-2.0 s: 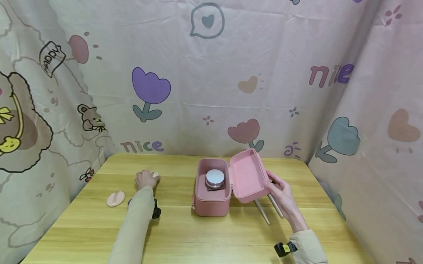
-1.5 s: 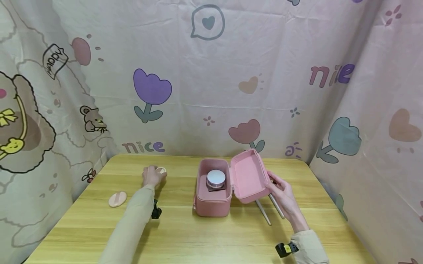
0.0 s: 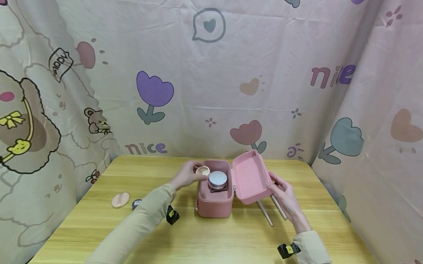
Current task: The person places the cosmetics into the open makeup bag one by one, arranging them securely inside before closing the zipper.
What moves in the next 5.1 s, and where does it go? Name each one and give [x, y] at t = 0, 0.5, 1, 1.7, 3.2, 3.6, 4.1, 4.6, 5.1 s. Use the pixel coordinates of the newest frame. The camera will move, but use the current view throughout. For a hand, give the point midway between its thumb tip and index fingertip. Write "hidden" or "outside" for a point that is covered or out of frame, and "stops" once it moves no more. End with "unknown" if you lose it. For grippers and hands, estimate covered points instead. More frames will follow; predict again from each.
small beige cosmetic jar: [203, 172] [214, 178] [220, 185] [222, 190] [222, 195] stops
left hand: [201, 173] [213, 181] [218, 188] [219, 194] [222, 186] [216, 179] [182, 172] [155, 180] [142, 194]

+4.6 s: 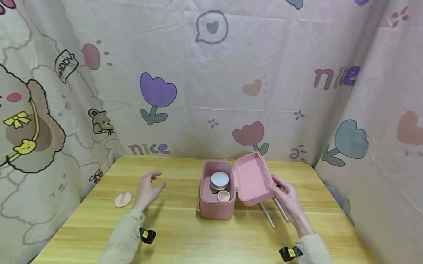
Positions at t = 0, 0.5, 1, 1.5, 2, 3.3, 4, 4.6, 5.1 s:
small purple jar: [140, 205] [140, 205] [140, 205] [141, 204] [141, 201] [160, 190] [179, 180] [195, 174] [206, 174]
left hand: [157, 181] [144, 194] [141, 200] [139, 203] [139, 202] [158, 191] [176, 181] [194, 176] [205, 177]

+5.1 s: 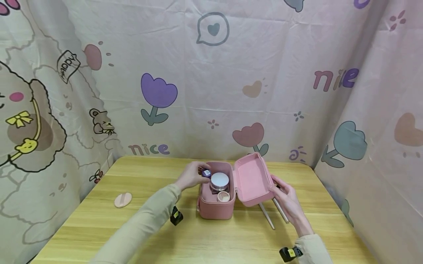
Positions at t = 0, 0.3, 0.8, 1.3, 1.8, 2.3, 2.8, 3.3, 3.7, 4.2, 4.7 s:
small purple jar: [206, 174] [212, 176] [222, 182] [226, 187] [227, 189] [226, 193] stops
left hand: [205, 177] [211, 179] [220, 186] [223, 191] [224, 192] [225, 188] [226, 179] [211, 168] [191, 167] [164, 167] [136, 175]

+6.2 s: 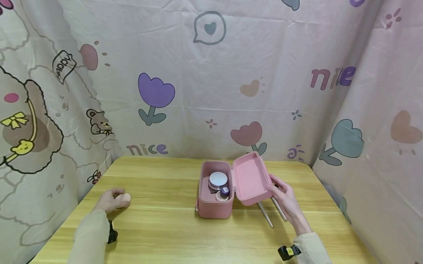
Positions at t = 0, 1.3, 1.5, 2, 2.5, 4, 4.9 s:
round peach powder puff: [123, 199] [154, 180] [160, 178] [180, 173] [198, 170] [219, 168] [213, 177]
left hand: [120, 199] [151, 182] [158, 179] [178, 174] [197, 171] [218, 171] [212, 164]

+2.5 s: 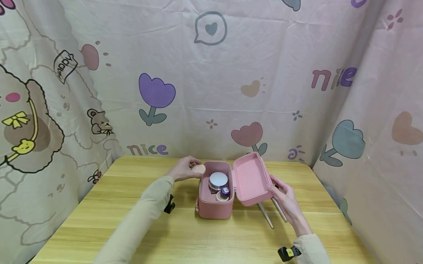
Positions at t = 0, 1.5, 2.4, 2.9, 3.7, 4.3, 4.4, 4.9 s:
round peach powder puff: [198, 170] [220, 169] [213, 177] stops
left hand: [197, 171] [218, 171] [212, 164] [203, 164] [199, 166] [194, 169] [194, 169] [190, 172]
right hand: [266, 182] [266, 182] [266, 182] [266, 181] [264, 182] [262, 177] [262, 176] [261, 172]

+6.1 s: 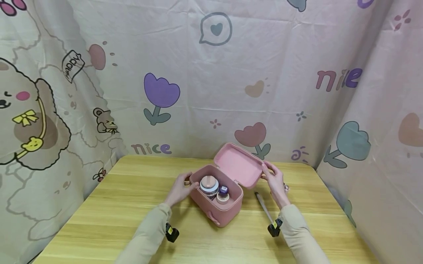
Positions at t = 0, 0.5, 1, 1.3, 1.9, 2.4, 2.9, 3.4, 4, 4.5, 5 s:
left hand: [189, 180] [189, 183] [192, 188] [193, 191] [191, 191] [189, 180] [191, 181] [191, 184] [192, 187] [193, 189] [194, 192]
right hand: [260, 164] [256, 177] [244, 191] [240, 194] [241, 192] [243, 190] [243, 189] [243, 188] [243, 195] [243, 193] [244, 192]

